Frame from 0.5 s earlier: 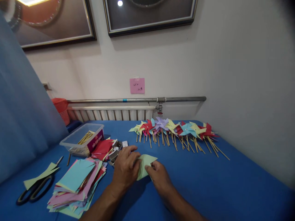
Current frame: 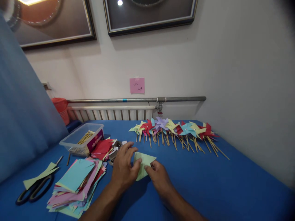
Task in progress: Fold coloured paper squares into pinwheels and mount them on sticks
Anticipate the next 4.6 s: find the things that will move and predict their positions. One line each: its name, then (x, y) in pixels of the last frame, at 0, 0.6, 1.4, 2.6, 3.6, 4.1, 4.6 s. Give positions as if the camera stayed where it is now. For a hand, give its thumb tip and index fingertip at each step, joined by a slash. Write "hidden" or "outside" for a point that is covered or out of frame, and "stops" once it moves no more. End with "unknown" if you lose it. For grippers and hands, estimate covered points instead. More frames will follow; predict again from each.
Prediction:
left hand: (136, 157)/(138, 151) (133, 159)/(138, 158) (142, 161)/(146, 164) (143, 162)/(148, 161) (140, 163)/(146, 161) (141, 163)/(147, 161) (138, 152)/(136, 152)

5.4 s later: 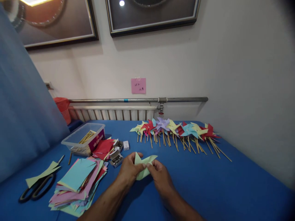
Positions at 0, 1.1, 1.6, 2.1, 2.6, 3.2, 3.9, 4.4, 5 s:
left hand: (149, 165)/(142, 156) (146, 168)/(143, 159) (143, 168)/(142, 158) (143, 171)/(146, 163) (142, 173)/(149, 164) (147, 159)/(145, 158) (148, 167)/(143, 158) (146, 169)/(144, 159) (139, 152)/(138, 152)
right hand: (145, 162)/(147, 168) (145, 164)/(148, 159) (145, 163)/(148, 158) (148, 167)/(145, 155) (147, 171)/(142, 158) (148, 163)/(149, 156) (144, 165)/(145, 160) (143, 167)/(144, 161) (146, 167)/(144, 158)

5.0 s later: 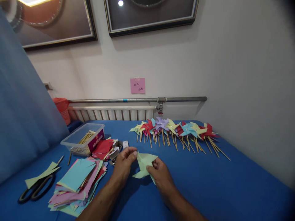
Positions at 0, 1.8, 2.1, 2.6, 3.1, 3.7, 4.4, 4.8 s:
left hand: (138, 152)/(138, 152) (141, 162)/(146, 165) (140, 164)/(147, 165) (139, 164)/(148, 164) (137, 151)/(136, 151) (146, 165)/(142, 156) stops

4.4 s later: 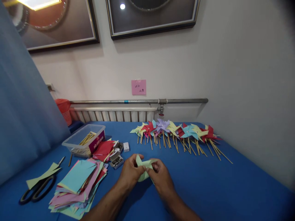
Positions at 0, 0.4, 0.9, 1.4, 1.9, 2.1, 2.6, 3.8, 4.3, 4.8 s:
light green paper pinwheel: (145, 167) (145, 166) (146, 167) (146, 167) (146, 168) (147, 167) (151, 163) stops
left hand: (148, 167)/(143, 158) (148, 167)/(144, 158) (149, 166)/(145, 157) (150, 167)/(144, 158) (143, 157)/(140, 156) (140, 153)/(139, 155) (145, 160)/(144, 165) (120, 154)/(120, 155) (120, 169)/(123, 171) (129, 167)/(129, 169)
right hand: (146, 168)/(147, 161) (145, 167)/(148, 161) (144, 166)/(146, 164) (145, 166)/(145, 166) (147, 166)/(144, 164) (147, 166)/(145, 165) (150, 161)/(150, 163) stops

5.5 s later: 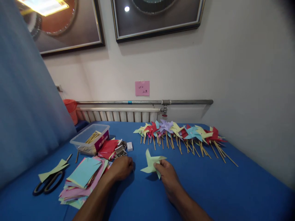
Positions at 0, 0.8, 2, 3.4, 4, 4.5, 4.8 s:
metal thumbtack: hidden (138, 168) hidden (150, 166) (150, 166) hidden hidden
left hand: (129, 166)/(131, 170) (132, 172)/(135, 174) (134, 166)/(136, 169) (147, 167)/(149, 167) stops

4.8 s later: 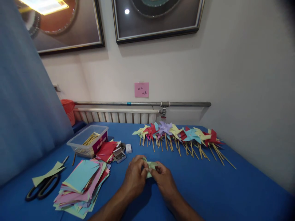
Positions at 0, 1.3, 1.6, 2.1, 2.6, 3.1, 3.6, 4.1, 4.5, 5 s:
light green paper pinwheel: (151, 167) (148, 166) (148, 167) (147, 167) (147, 169) stops
left hand: (145, 168)/(147, 170) (143, 167)/(143, 161) (144, 161)/(141, 156) (152, 167)/(145, 162) (153, 169)/(144, 165) (148, 170)/(144, 165) (148, 170)/(144, 165) (149, 171)/(145, 165) (149, 168)/(145, 165) (151, 170)/(145, 164)

